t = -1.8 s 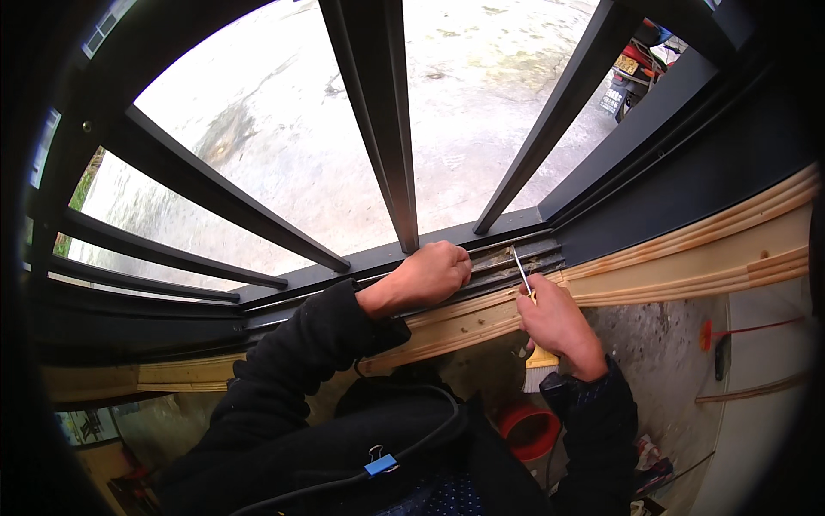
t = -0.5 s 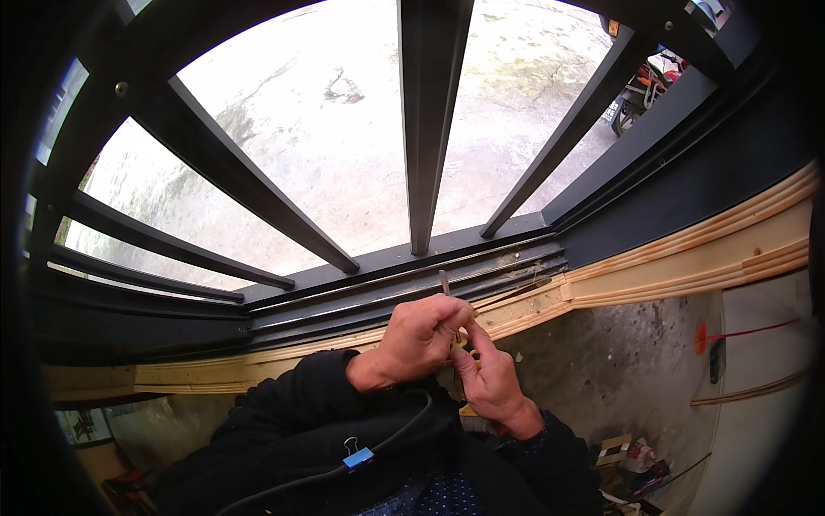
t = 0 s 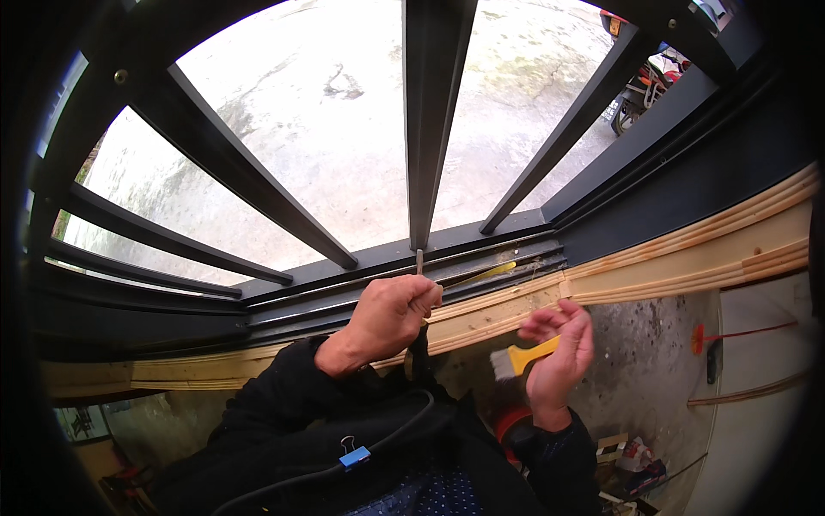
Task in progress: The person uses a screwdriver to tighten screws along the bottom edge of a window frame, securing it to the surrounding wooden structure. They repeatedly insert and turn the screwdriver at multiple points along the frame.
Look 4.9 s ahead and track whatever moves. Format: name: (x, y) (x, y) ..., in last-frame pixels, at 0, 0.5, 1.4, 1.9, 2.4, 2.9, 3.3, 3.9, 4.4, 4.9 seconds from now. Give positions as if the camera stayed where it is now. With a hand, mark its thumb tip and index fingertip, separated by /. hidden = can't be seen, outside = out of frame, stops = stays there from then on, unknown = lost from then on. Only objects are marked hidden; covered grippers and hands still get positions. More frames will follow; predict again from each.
black and yellow screwdriver: (418, 329) (416, 334) (427, 324) (406, 323) (387, 330) (380, 363) (376, 397) (368, 404) (366, 406) (360, 408)
yellow paintbrush: (530, 353) (534, 327) (541, 335) (532, 327) (522, 345) (536, 341) (543, 327) (552, 307) (511, 321) (485, 343)
thin flat wooden stick: (472, 280) (469, 286) (478, 296) (462, 294) (445, 299) (433, 331) (420, 353) (407, 354) (403, 358) (395, 359)
left hand: (437, 292)/(431, 301) (432, 298)/(430, 305) (450, 313)/(441, 317) (433, 302)/(424, 313) (411, 311)/(404, 318) (402, 349)/(394, 353) (394, 375)/(387, 380) (379, 380)/(376, 386) (377, 382)/(374, 388) (369, 385)/(368, 392)
right hand: (582, 318)/(557, 305) (551, 318)/(552, 304) (551, 326)/(548, 316) (530, 320)/(530, 313) (527, 336)/(527, 332) (545, 336)/(542, 333) (550, 318)/(549, 315) (562, 293)/(558, 291) (521, 300)/(520, 300) (495, 333)/(493, 331)

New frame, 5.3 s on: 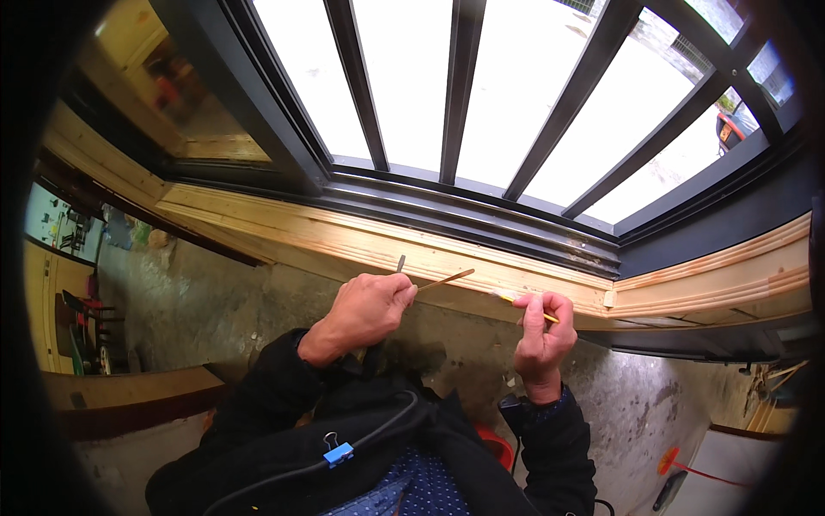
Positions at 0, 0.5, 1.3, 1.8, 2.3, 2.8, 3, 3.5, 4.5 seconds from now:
black and yellow screwdriver: (384, 308) (431, 291) (516, 275) (542, 327) (549, 322) (556, 319) (559, 321) (561, 327) (555, 326)
yellow paintbrush: (525, 304) (539, 321) (502, 356) (523, 376) (532, 373) (538, 371) (539, 372) (538, 377) (532, 375)
thin flat wooden stick: (445, 280) (501, 281) (581, 276) (534, 246) (545, 255) (566, 257) (580, 265) (592, 271) (567, 259)
left hand: (411, 290)/(404, 299) (463, 286)/(452, 293) (551, 266)/(539, 274) (511, 238)/(493, 250) (519, 249)/(504, 258) (542, 259)/(531, 265) (555, 263)/(543, 268) (577, 264)/(561, 274) (544, 258)/(532, 267)
right hand: (536, 300)/(535, 299) (554, 312)/(551, 315) (496, 297)/(501, 288) (538, 326)/(542, 329) (543, 321)/(547, 325) (549, 319)/(553, 321) (552, 321)/(555, 323) (553, 326)/(557, 327) (547, 326)/(550, 327)

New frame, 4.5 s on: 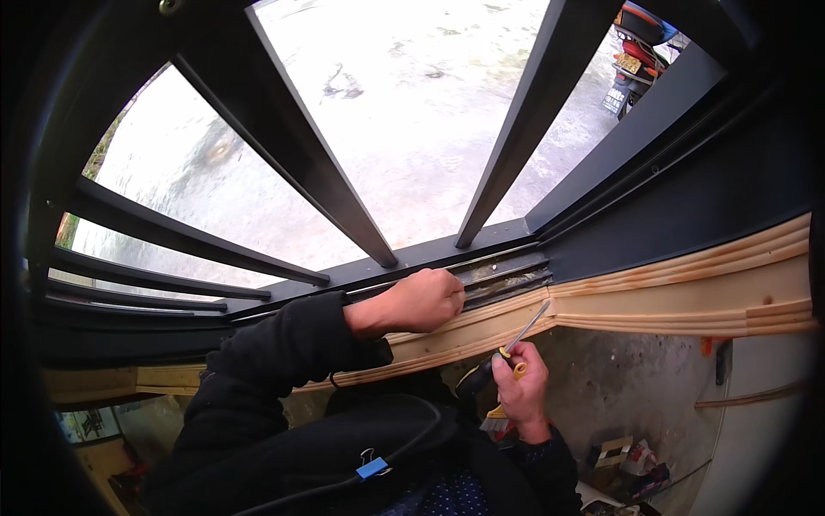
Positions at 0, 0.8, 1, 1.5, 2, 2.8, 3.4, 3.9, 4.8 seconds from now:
black and yellow screwdriver: (504, 352) (510, 353) (511, 352) (513, 352) (513, 352) (509, 353) (513, 346) (500, 338) (511, 320)
yellow paintbrush: (499, 410) (504, 411) (505, 411) (507, 411) (506, 410) (502, 411) (505, 408) (497, 398) (500, 387)
thin flat wooden stick: (485, 284) (515, 279) (519, 278) (525, 278) (524, 279) (507, 284) (521, 280) stops
left hand: (457, 299)/(451, 310) (490, 292)/(480, 304) (496, 291)/(486, 304) (506, 286)/(494, 304) (507, 285)/(495, 303) (486, 291)/(475, 306) (502, 282)/(489, 296) stops
right hand: (494, 359)/(500, 352) (501, 359)/(508, 353) (502, 359)/(509, 354) (504, 359)/(511, 353) (503, 358)/(511, 353) (499, 359)/(507, 354) (508, 348)/(510, 346) (501, 330)/(503, 332) (517, 308)/(510, 318)

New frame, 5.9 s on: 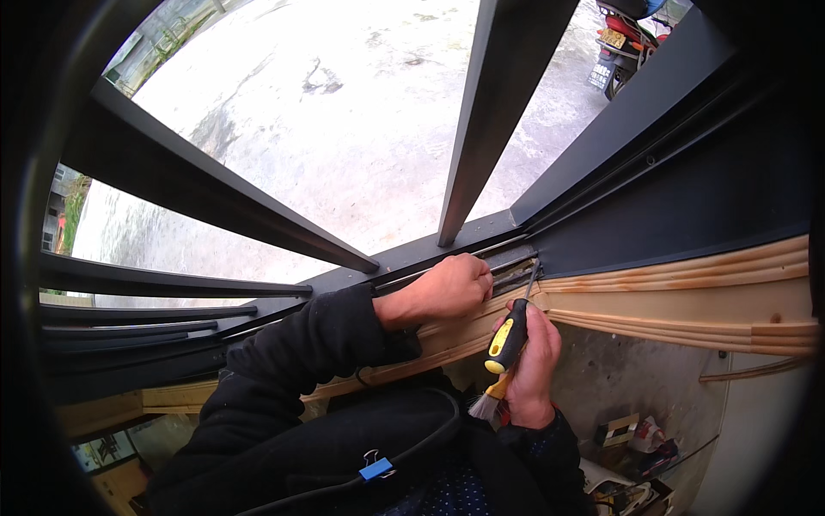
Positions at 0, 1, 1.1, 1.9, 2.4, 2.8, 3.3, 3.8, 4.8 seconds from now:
black and yellow screwdriver: (517, 315) (509, 318) (508, 320) (504, 362) (511, 381) (512, 380) (501, 379) (504, 370) (502, 363)
yellow paintbrush: (496, 388) (493, 391) (492, 393) (482, 432) (481, 446) (483, 443) (481, 446) (488, 438) (486, 433)
thin flat wooden stick: (509, 276) (511, 276) (511, 276) (505, 311) (519, 345) (498, 334) (460, 295) (501, 277) (516, 273)
left hand: (493, 277)/(481, 297) (493, 278)/(484, 296) (492, 279)/(483, 297) (484, 318)/(474, 330) (493, 347)/(481, 358) (463, 339)/(451, 351) (427, 306)/(421, 319) (470, 296)/(466, 300) (494, 290)/(487, 302)
right hand: (536, 306)/(511, 305) (527, 309)/(504, 309) (526, 311)/(503, 310) (517, 359)/(497, 354) (524, 378)/(505, 373) (525, 379)/(507, 371) (514, 376)/(498, 370) (515, 370)/(499, 364) (514, 362)/(498, 357)

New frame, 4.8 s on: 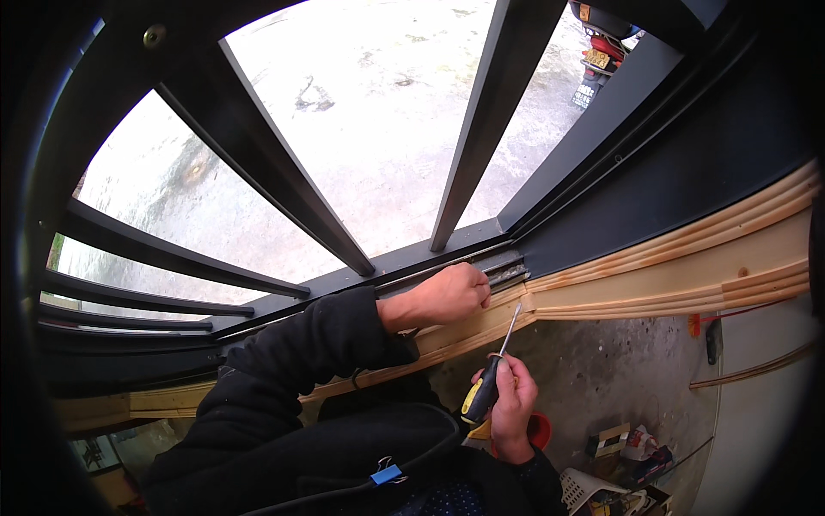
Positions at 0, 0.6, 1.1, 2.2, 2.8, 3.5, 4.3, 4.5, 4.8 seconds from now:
thin flat wooden stick: (504, 276) (506, 281) (484, 290) (506, 277) (485, 288) (491, 279) (507, 276) stops
left hand: (484, 292)/(477, 305) (485, 290)/(477, 306) (460, 313)/(452, 326) (485, 293)/(478, 306) (463, 310)/(456, 323) (464, 298)/(460, 307) (485, 292)/(479, 307) (475, 295)/(471, 307) (481, 298)/(473, 308)

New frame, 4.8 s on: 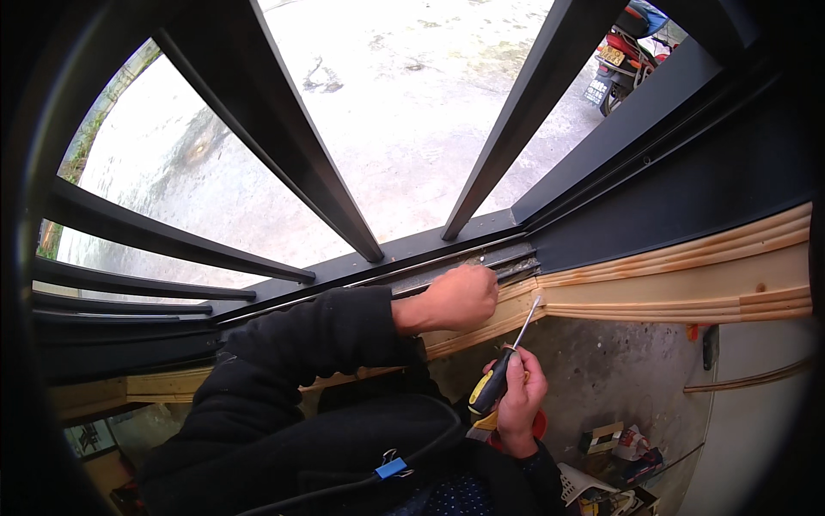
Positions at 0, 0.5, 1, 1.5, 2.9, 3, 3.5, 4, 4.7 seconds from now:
black and yellow screwdriver: (507, 355) (505, 356) (505, 358) (506, 360) (513, 372) (512, 371) (509, 370) (503, 367) (500, 367)
thin flat wooden stick: (513, 272) (517, 271) (518, 272) (504, 280) (517, 270) (517, 270) (511, 274) (495, 320) (488, 270)
left hand: (490, 290)/(481, 299) (500, 288)/(490, 299) (499, 288)/(491, 299) (483, 298)/(474, 310) (497, 283)/(487, 297) (498, 283)/(488, 298) (491, 289)/(482, 305) (459, 325)/(448, 335) (458, 283)/(449, 294)
right hand: (516, 354)/(505, 347) (514, 356)/(503, 349) (514, 358)/(504, 350) (513, 361)/(505, 351) (518, 373)/(513, 362) (517, 373)/(514, 361) (513, 373)/(510, 359) (507, 369)/(504, 357) (504, 367)/(500, 355)

